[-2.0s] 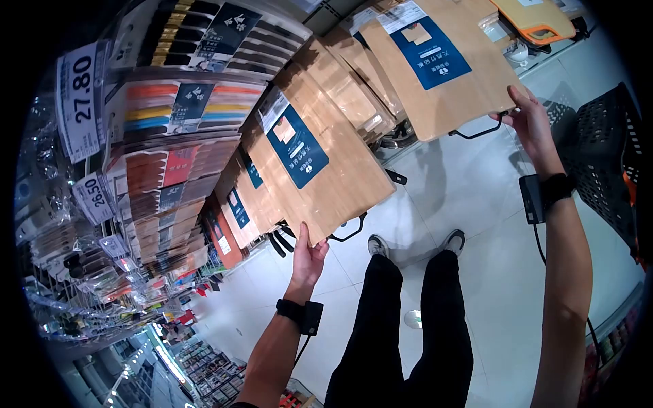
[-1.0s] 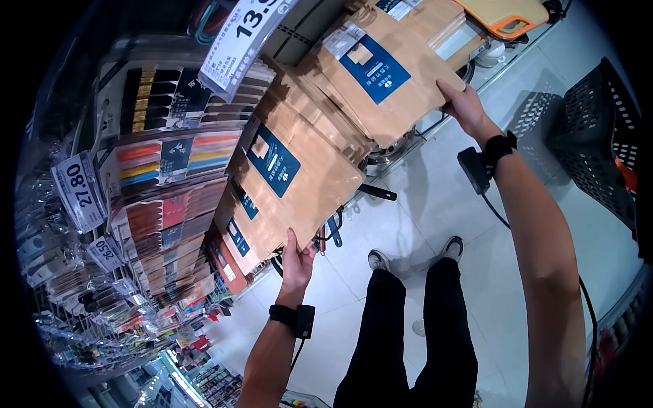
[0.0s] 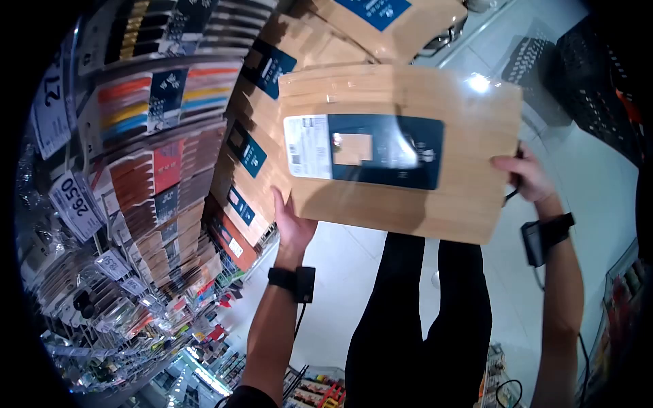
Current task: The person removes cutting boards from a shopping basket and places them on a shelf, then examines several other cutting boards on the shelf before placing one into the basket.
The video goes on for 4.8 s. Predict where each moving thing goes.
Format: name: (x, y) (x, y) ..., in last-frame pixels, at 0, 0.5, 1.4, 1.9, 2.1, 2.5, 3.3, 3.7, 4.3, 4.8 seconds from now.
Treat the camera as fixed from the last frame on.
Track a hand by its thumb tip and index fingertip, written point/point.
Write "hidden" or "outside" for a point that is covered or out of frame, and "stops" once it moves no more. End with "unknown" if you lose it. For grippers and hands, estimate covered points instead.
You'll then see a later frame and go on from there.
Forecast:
bamboo cutting board with blue label and black handle: (396, 152) (460, 213) (465, 217) (456, 228) (456, 235) (456, 233) (415, 208) (443, 201) (436, 186) (360, 149)
large bamboo cutting board with blue label and black handle: (272, 71) (272, 71) (272, 71) (272, 71) (272, 71) (272, 71) (272, 71) (272, 71) (284, 95) (284, 95)
left hand: (271, 186)/(306, 173) (400, 249)/(405, 222) (408, 272)/(416, 242) (402, 279)/(410, 247) (398, 278)/(405, 248) (395, 275)/(401, 246) (314, 238)/(335, 204) (282, 132)/(282, 142) (309, 165)/(299, 155) (333, 192)/(332, 179)
right hand: (494, 157)/(489, 144) (539, 116)/(529, 96) (555, 102)/(542, 72) (549, 107)/(536, 77) (548, 116)/(534, 87) (544, 115)/(534, 87) (499, 201)/(486, 187) (511, 232)/(505, 215) (517, 240)/(507, 222) (461, 195)/(454, 182)

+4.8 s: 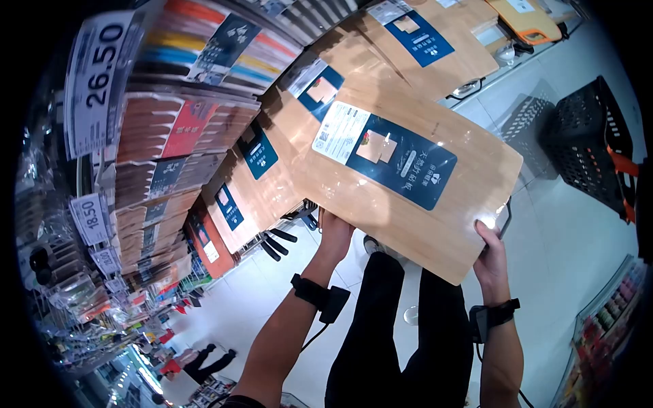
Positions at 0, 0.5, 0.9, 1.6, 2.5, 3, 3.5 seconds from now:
bamboo cutting board with blue label and black handle: (406, 164) (307, 168) (261, 206) (263, 185) (267, 180) (282, 202) hidden
large bamboo cutting board with blue label and black handle: (332, 97) (331, 107) (331, 107) (333, 113) (388, 146) (438, 224) (453, 230)
left hand: (351, 206)/(350, 194) (292, 221)/(308, 208) (245, 245)/(253, 236) (238, 217)/(245, 210) (254, 221)/(250, 219) (348, 249)/(363, 215) (381, 312)/(392, 273)
right hand: (481, 221)/(473, 211) (373, 228)/(373, 218) (336, 236)/(333, 230) (389, 176)/(385, 171) (452, 204)/(445, 190) (535, 207)/(527, 187) (540, 161)/(536, 137)

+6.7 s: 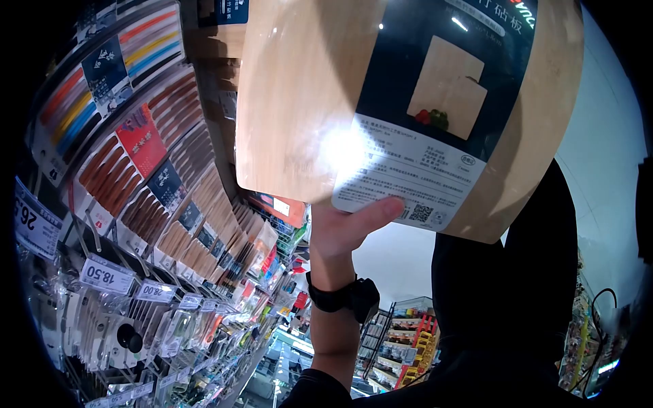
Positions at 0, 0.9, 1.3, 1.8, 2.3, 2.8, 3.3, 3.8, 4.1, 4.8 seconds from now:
bamboo cutting board with blue label and black handle: (267, 113) (267, 113) (267, 113) (267, 113) (267, 113) (267, 113) (267, 126) (261, 107) (248, 52) (246, 93)
large bamboo cutting board with blue label and black handle: hidden (373, 20) outside (243, 7) outside stops

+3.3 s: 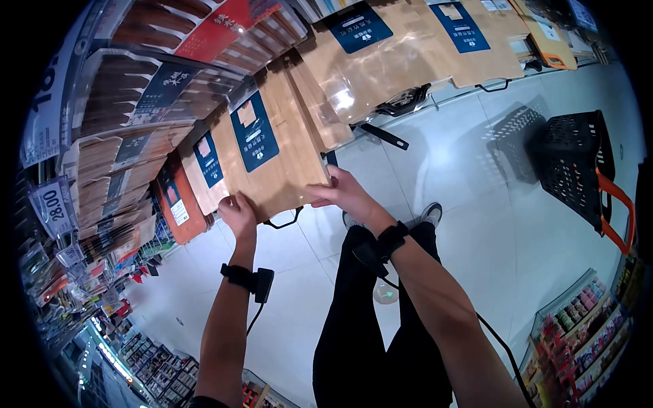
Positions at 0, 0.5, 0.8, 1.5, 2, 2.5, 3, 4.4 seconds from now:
bamboo cutting board with blue label and black handle: (462, 29) (462, 29) (462, 29) (463, 33) (481, 65) (497, 113) (529, 180) (521, 196)
bamboo cutting board with blue label and black handle: (258, 138) (281, 121) (330, 77) (277, 99) stops
left hand: (238, 190)/(234, 194) (245, 186)/(258, 184) (280, 140)/(295, 150) (304, 120)/(306, 127) (443, 195)/(437, 186) (452, 144)/(447, 142) (481, 90)/(485, 67) (476, 76)/(466, 48)
right hand: (310, 185)/(312, 178) (351, 171)/(350, 158) (423, 124)/(413, 115) (500, 79)/(498, 83) (516, 106)/(514, 115) (523, 162)/(524, 167) (537, 223)/(537, 226) (528, 227)/(527, 228)

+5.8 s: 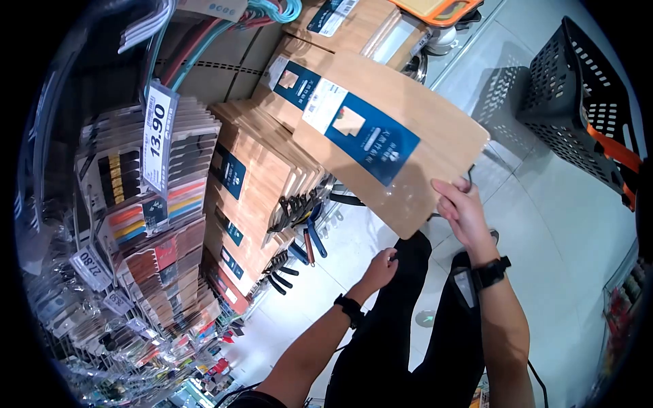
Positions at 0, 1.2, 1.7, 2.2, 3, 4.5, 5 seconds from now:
bamboo cutting board with blue label and black handle: (379, 142) (298, 90) stops
left hand: (394, 260)/(393, 250) (347, 165)/(340, 163) (337, 158)/(335, 156) (323, 135)/(339, 139) (317, 131)/(339, 138) (339, 113)/(338, 75) (318, 183)/(313, 157)
right hand: (438, 184)/(454, 195) (357, 85)/(371, 65) (359, 88)/(367, 73) (360, 86)/(369, 78) (360, 94)/(358, 90) (497, 215)/(490, 212) (485, 228)/(478, 226)

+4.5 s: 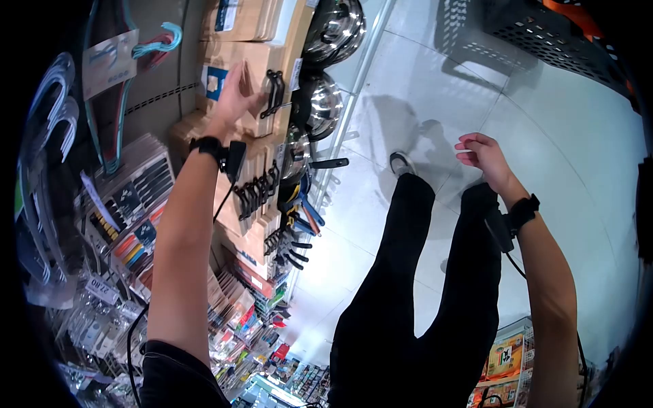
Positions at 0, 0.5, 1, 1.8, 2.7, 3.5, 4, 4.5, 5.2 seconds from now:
left hand: (259, 94)/(242, 62) (261, 164)/(250, 142) (263, 160)/(249, 142) (271, 154)/(255, 143) (224, 222)/(229, 213) (216, 213)/(226, 216) (222, 228)/(240, 215) (361, 184)/(362, 184) (589, 373)/(600, 331)
right hand: (468, 143)/(460, 140) (458, 161)/(450, 160) (453, 168)/(445, 167) (459, 164)/(451, 163) (220, 170)/(224, 157) (214, 166)/(223, 145) (218, 167)/(237, 147) (507, 171)/(501, 169) (619, 311)/(614, 300)

